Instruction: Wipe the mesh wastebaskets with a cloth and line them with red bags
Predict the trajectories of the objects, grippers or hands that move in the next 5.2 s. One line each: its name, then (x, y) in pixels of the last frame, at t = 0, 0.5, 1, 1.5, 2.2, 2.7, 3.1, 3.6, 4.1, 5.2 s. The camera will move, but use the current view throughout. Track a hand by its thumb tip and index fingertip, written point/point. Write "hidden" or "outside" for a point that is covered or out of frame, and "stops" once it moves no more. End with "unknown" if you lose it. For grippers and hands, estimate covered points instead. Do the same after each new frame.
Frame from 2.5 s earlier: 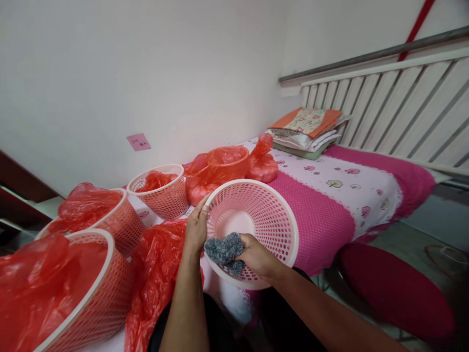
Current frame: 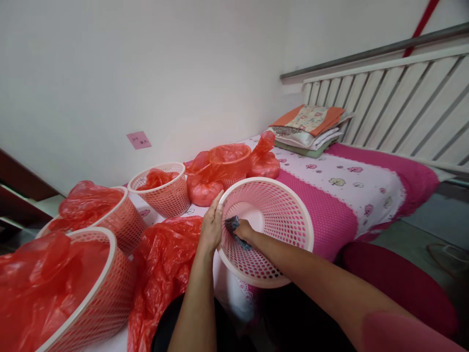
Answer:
gray speckled cloth: (236, 231) (236, 232) (236, 235) (237, 240) (238, 245) (239, 251) (246, 265) (262, 259) (259, 267) hidden

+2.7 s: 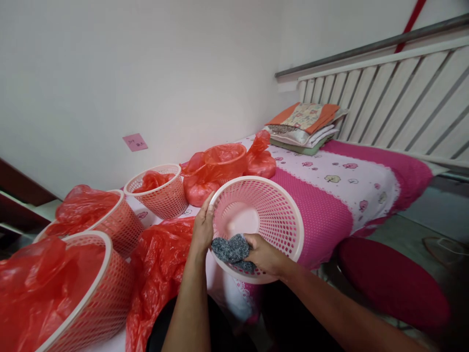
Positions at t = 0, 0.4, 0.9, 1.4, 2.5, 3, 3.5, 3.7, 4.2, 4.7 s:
gray speckled cloth: (232, 250) (238, 264) (255, 258) (253, 265) hidden (232, 232) (232, 238) (232, 238) (232, 245) (255, 253)
right hand: (230, 260)/(227, 253) (249, 275)/(243, 274) (268, 268)/(258, 265) (258, 281)/(252, 268) unknown

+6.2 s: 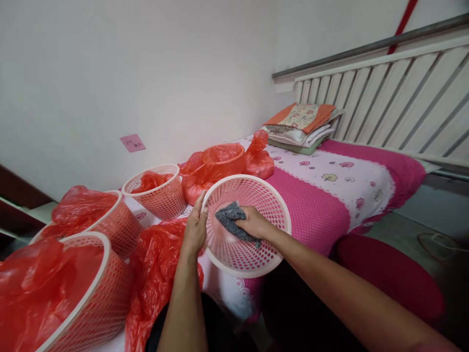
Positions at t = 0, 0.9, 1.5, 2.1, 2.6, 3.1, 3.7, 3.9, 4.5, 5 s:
gray speckled cloth: (234, 220) (223, 229) (223, 232) (225, 237) (227, 241) (227, 246) (229, 258) (235, 264) (264, 219) (247, 270)
right hand: (237, 223)/(227, 218) (215, 228)/(216, 227) (213, 228)/(215, 228) (221, 241)/(218, 237) (222, 246)/(219, 239) (223, 253)/(219, 242) (234, 265)/(223, 259) (243, 272)/(233, 272) (276, 228)/(267, 223) (259, 280)/(250, 271)

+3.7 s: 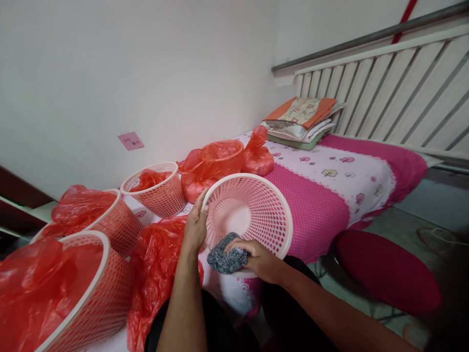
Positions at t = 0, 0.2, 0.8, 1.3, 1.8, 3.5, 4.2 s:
gray speckled cloth: (227, 255) (234, 261) (263, 217) (246, 267) (240, 263) (228, 233) (227, 233)
right hand: (232, 263)/(222, 257) (242, 269)/(231, 269) (274, 225)/(266, 220) (258, 276)/(249, 268) (250, 278)/(243, 265) (234, 245)/(226, 236) (224, 238)/(227, 234)

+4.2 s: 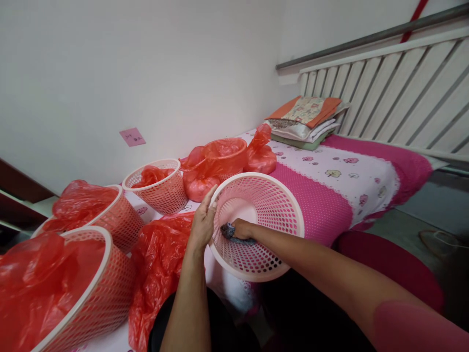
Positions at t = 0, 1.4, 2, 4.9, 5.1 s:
gray speckled cloth: (229, 232) (231, 251) (242, 265) hidden (225, 225)
right hand: (226, 236)/(229, 232) (247, 256)/(239, 257) (258, 274)/(248, 277) unknown

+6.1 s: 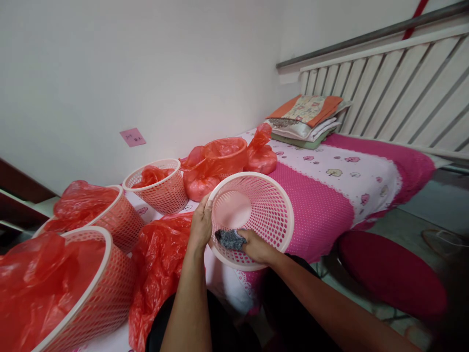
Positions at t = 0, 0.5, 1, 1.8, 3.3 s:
gray speckled cloth: (230, 240) (233, 246) (247, 252) (245, 252) (224, 214)
right hand: (230, 247)/(225, 243) (243, 254)/(231, 253) (255, 264)/(256, 267) (250, 264)/(243, 253) (221, 219)/(224, 218)

